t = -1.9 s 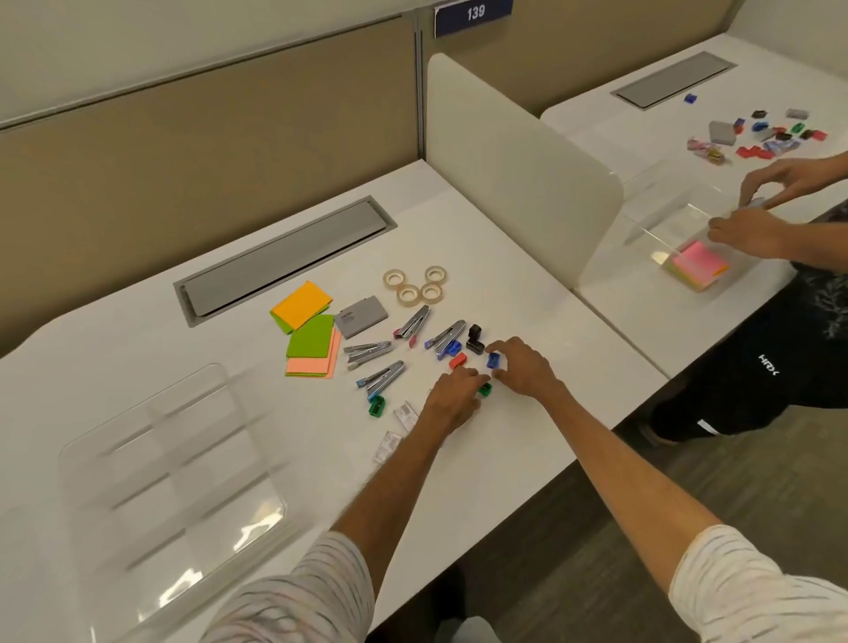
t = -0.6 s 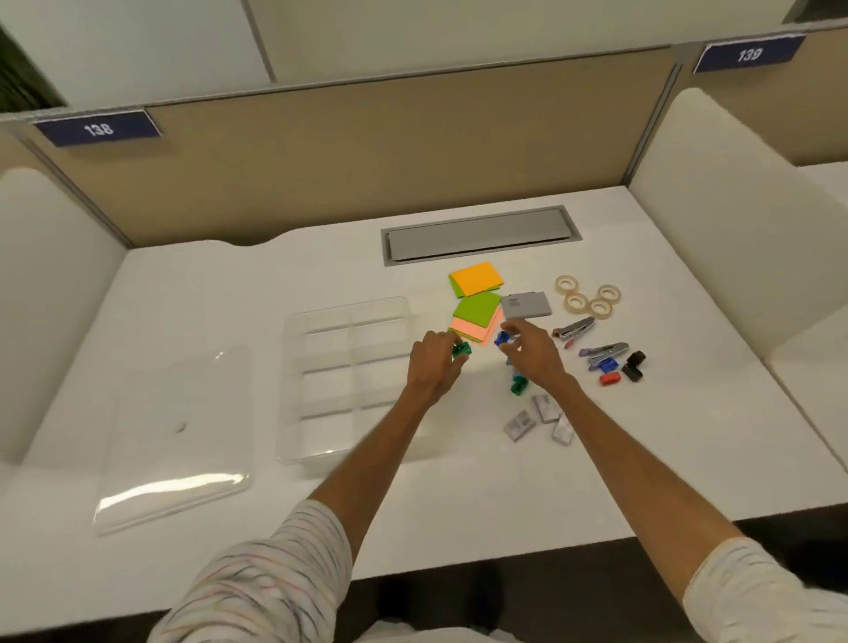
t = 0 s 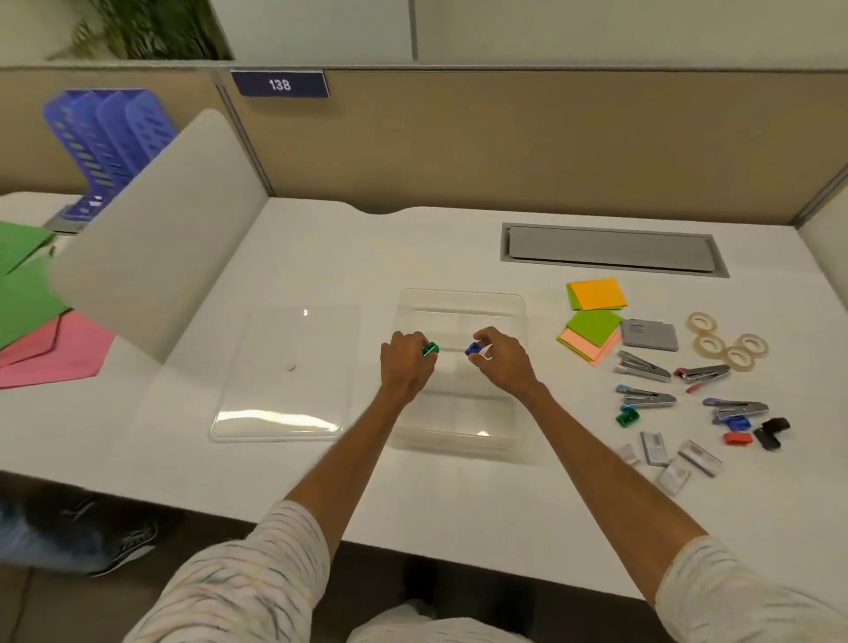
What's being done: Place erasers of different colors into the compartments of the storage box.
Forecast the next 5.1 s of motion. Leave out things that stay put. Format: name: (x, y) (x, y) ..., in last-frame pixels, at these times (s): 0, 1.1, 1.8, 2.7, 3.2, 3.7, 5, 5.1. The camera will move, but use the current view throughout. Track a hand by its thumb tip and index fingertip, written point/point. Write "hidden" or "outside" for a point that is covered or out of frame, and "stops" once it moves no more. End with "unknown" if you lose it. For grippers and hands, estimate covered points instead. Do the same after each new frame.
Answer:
green eraser: (431, 349) (402, 359) (409, 365) stops
blue eraser: (473, 349) (419, 359) (419, 369) stops
green eraser: (627, 416) (627, 416) (627, 416) (627, 416) (627, 416) (631, 415) (490, 348) (467, 345)
red eraser: (737, 437) (737, 437) (737, 437) (737, 437) (737, 437) hidden (547, 351) (524, 346)
left hand: (431, 349)/(424, 347) (402, 358)/(388, 359) (396, 355)/(392, 355) (553, 380)/(552, 367) (624, 416)/(622, 398) (636, 423)/(633, 408) (504, 352)/(491, 345) (480, 350)/(468, 342)
right hand: (473, 355)/(479, 339) (415, 363)/(419, 348) (421, 359)/(421, 344) (599, 376)/(597, 367) (691, 426)/(689, 415) (745, 458)/(730, 424) (549, 353)/(548, 345) (523, 348)/(525, 340)

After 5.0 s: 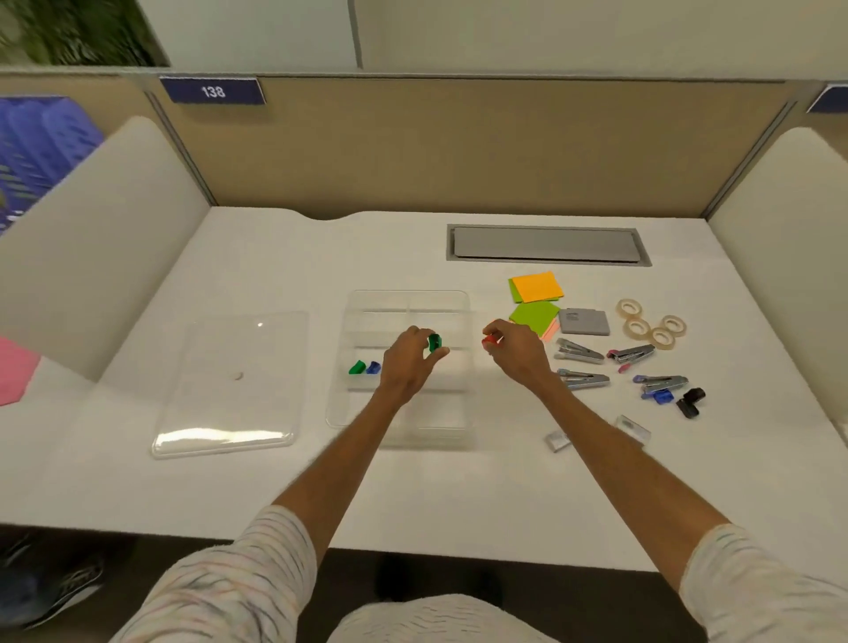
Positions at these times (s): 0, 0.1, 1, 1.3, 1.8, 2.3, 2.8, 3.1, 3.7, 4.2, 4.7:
green eraser: (435, 342) (413, 341) (357, 347) (368, 354) stops
red eraser: (489, 341) (467, 338) (387, 346) (385, 365) stops
blue eraser: (662, 396) (662, 396) (662, 396) (662, 396) (662, 396) (662, 396) (662, 396) (662, 396) (652, 391) (643, 387) (555, 353)
black eraser: (694, 395) (694, 395) (694, 395) (694, 395) (694, 395) (694, 395) (694, 395) (694, 395) (697, 399) (696, 390) (611, 353)
left hand: (446, 344)/(435, 338) (423, 343)/(412, 337) (362, 350)/(348, 336) (361, 340)/(353, 331) (408, 336)/(412, 320) (495, 345)/(499, 346) (598, 365)/(592, 358) (650, 379)/(645, 373) (661, 395)/(667, 387) (657, 393)/(649, 373) (561, 355)/(557, 342)
right hand: (488, 342)/(488, 335) (464, 339)/(466, 331) (379, 346)/(385, 333) (388, 341)/(390, 331) (457, 344)/(457, 337) (566, 365)/(569, 355) (662, 387)/(663, 377) (695, 392)/(699, 379) (702, 399)/(698, 394) (701, 392)/(700, 390) (614, 352)/(614, 350)

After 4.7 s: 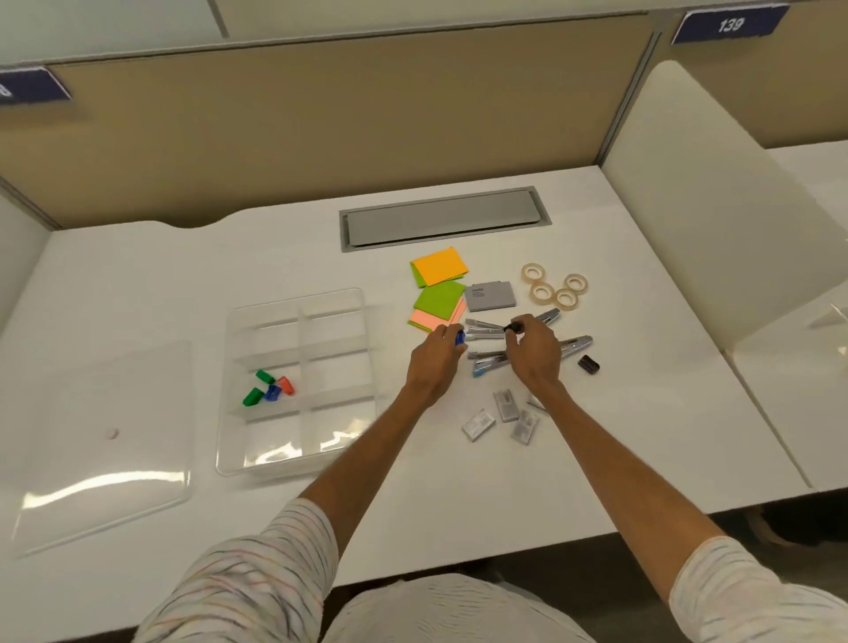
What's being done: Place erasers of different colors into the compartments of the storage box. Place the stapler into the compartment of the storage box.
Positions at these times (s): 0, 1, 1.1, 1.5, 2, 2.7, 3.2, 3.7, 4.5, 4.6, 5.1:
blue eraser: (460, 338) (258, 380) stops
black eraser: (514, 327) (312, 349) (304, 352) (283, 370) stops
black eraser: (588, 365) (588, 365) (588, 365) (588, 365) (588, 365) (588, 365) (588, 365) (587, 363) (571, 358) (562, 358) (500, 332)
silver stapler with light blue tips: (488, 361) (488, 361) (488, 361) (488, 361) (488, 361) (488, 361) (488, 361) (488, 361) (507, 356) (503, 356) (446, 334)
left hand: (462, 342)/(458, 327) (256, 388)/(248, 370) (254, 388)/(244, 370) (255, 389)/(238, 362) (271, 382)/(264, 371) (373, 359)/(365, 347) (456, 359)/(450, 346) (538, 360)/(536, 348) (498, 363)/(499, 347) (490, 360)/(490, 346) (437, 339)/(434, 325)
right hand: (513, 329)/(515, 325) (298, 358)/(301, 352) (289, 361)/(293, 354) (274, 362)/(283, 348) (310, 356)/(314, 351) (416, 336)/(418, 337) (515, 345)/(514, 342) (584, 366)/(593, 350) (569, 362)/(577, 352) (561, 361)/(568, 349) (497, 338)/(504, 324)

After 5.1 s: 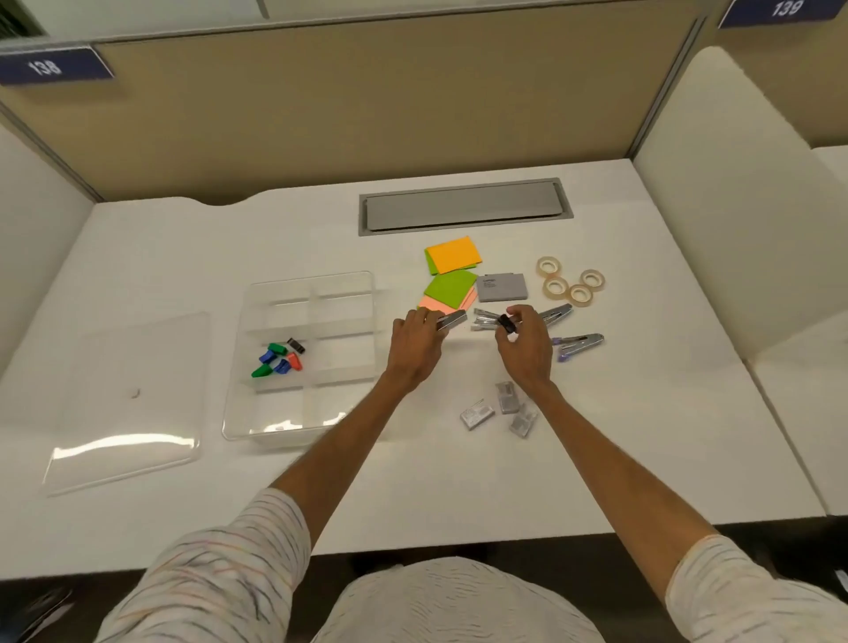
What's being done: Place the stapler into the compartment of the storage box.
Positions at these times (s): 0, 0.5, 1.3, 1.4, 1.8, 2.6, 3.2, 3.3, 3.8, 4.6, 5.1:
black eraser: (506, 323) (409, 311) (368, 321) (357, 324) (297, 342) (277, 367) stops
silver stapler with light blue tips: (450, 321) (349, 335) (341, 358) stops
silver stapler with white tips: (485, 320) (485, 320) (485, 320) (485, 320) (485, 320) (485, 320) (485, 320) (485, 320) (485, 320) (507, 330) (488, 329)
silver stapler with dark blue tips: (579, 345) (579, 345) (579, 345) (579, 345) (579, 345) (579, 345) (579, 345) (579, 345) (573, 345) (563, 345) (543, 340)
left hand: (441, 326)/(440, 312) (340, 342)/(339, 329) (324, 343)/(323, 329) (309, 341)/(315, 330) (241, 361)/(246, 344) (226, 366)/(234, 358) (349, 346)/(354, 341) (374, 342)/(379, 334) (470, 334)/(466, 321) (488, 329)/(499, 315) (471, 333)/(481, 321)
right hand: (501, 329)/(510, 315) (405, 318)/(411, 303) (359, 327)/(364, 313) (346, 332)/(350, 317) (281, 353)/(289, 335) (277, 354)/(282, 343) (421, 328)/(423, 321) (449, 327)/(451, 320) (557, 339)/(550, 326) (564, 355)/(562, 333) (550, 347)/(550, 333)

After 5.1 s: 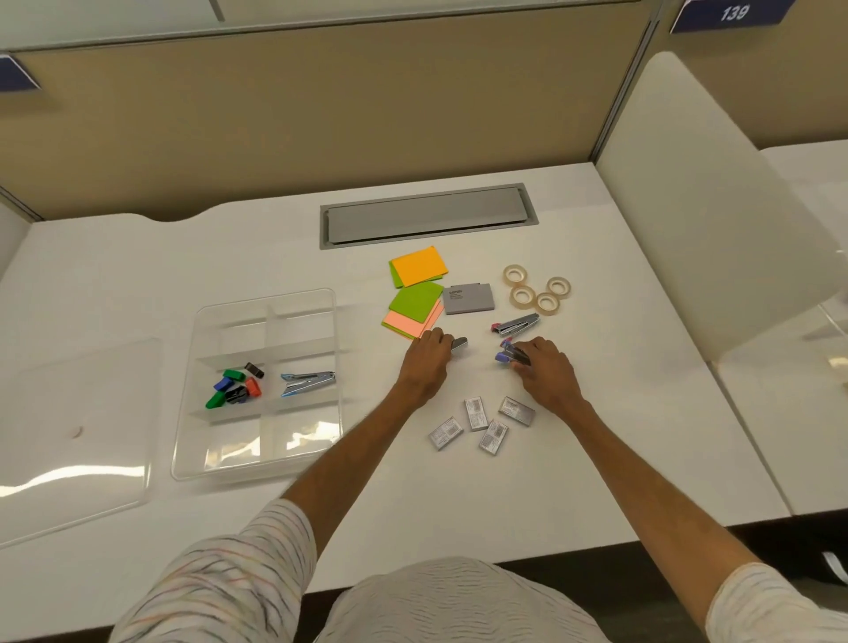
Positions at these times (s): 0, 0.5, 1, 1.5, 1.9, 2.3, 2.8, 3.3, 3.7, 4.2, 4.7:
silver stapler with white tips: (457, 343) (383, 327) (307, 358) (322, 361) (307, 355) stops
silver stapler with dark blue tips: (513, 353) (423, 333) (328, 327) (342, 330) (321, 346) (292, 360) (298, 371) stops
left hand: (439, 350)/(448, 336) (364, 336)/(368, 323) (283, 364)/(287, 348) (292, 359)/(298, 334) (259, 360)/(273, 341) (234, 380)/(250, 356) (260, 378)/(262, 361) (327, 356)/(336, 353) (393, 354)/(396, 347) (420, 352)/(419, 341) (428, 341)/(423, 325)
right hand: (519, 360)/(519, 345) (424, 340)/(427, 331) (324, 335)/(328, 322) (335, 338)/(339, 328) (314, 355)/(316, 341) (292, 366)/(285, 348) (307, 363)/(301, 347) (396, 355)/(389, 345) (474, 353)/(464, 340) (514, 342)/(507, 312) (509, 335)/(505, 318)

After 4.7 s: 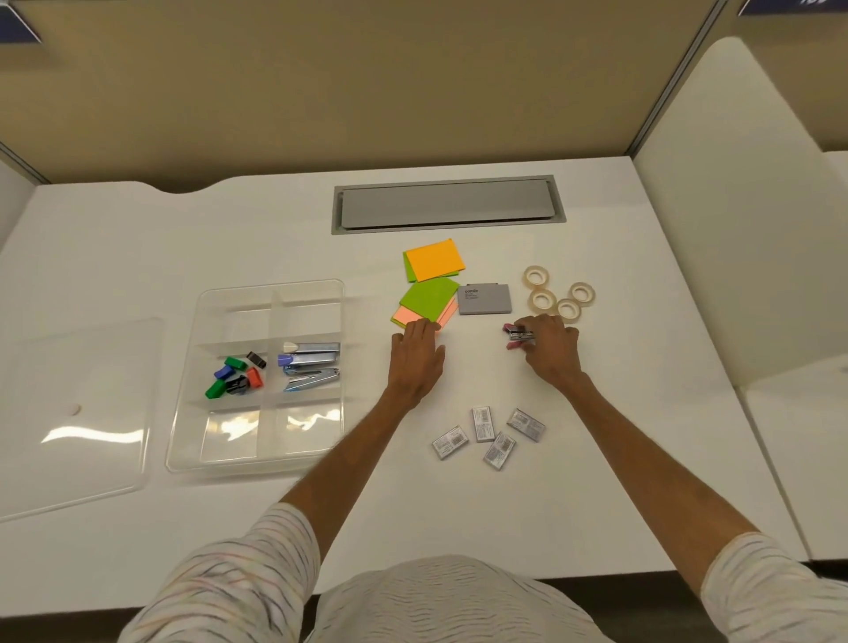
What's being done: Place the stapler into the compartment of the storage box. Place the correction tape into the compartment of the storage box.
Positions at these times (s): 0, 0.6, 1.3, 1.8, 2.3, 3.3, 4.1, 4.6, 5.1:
silver stapler with pink tips: (519, 335) (454, 342) (316, 342) (285, 367) (299, 376) (299, 376) (299, 376) (299, 376) hidden
small white correction tape box: (482, 423) (482, 423) (482, 423) (482, 423) (482, 423) (482, 423) (480, 423) (442, 386) (342, 373)
small white correction tape box: (526, 424) (526, 424) (526, 424) (526, 424) (526, 424) (526, 424) (523, 422) (474, 378) (385, 363)
left hand: (440, 343)/(435, 326) (440, 360)/(428, 324) (310, 350)/(309, 325) (287, 373)/(284, 349) (309, 358)/(309, 341) (470, 439)/(481, 402) (477, 430)/(487, 406) (428, 403)/(441, 373) (338, 397)/(334, 361)
right hand: (525, 343)/(522, 324) (453, 352)/(450, 334) (321, 350)/(319, 330) (292, 365)/(288, 357) (354, 357)/(343, 348) (535, 454)/(524, 405) (527, 439)/(533, 412) (481, 394)/(483, 369) (387, 379)/(391, 357)

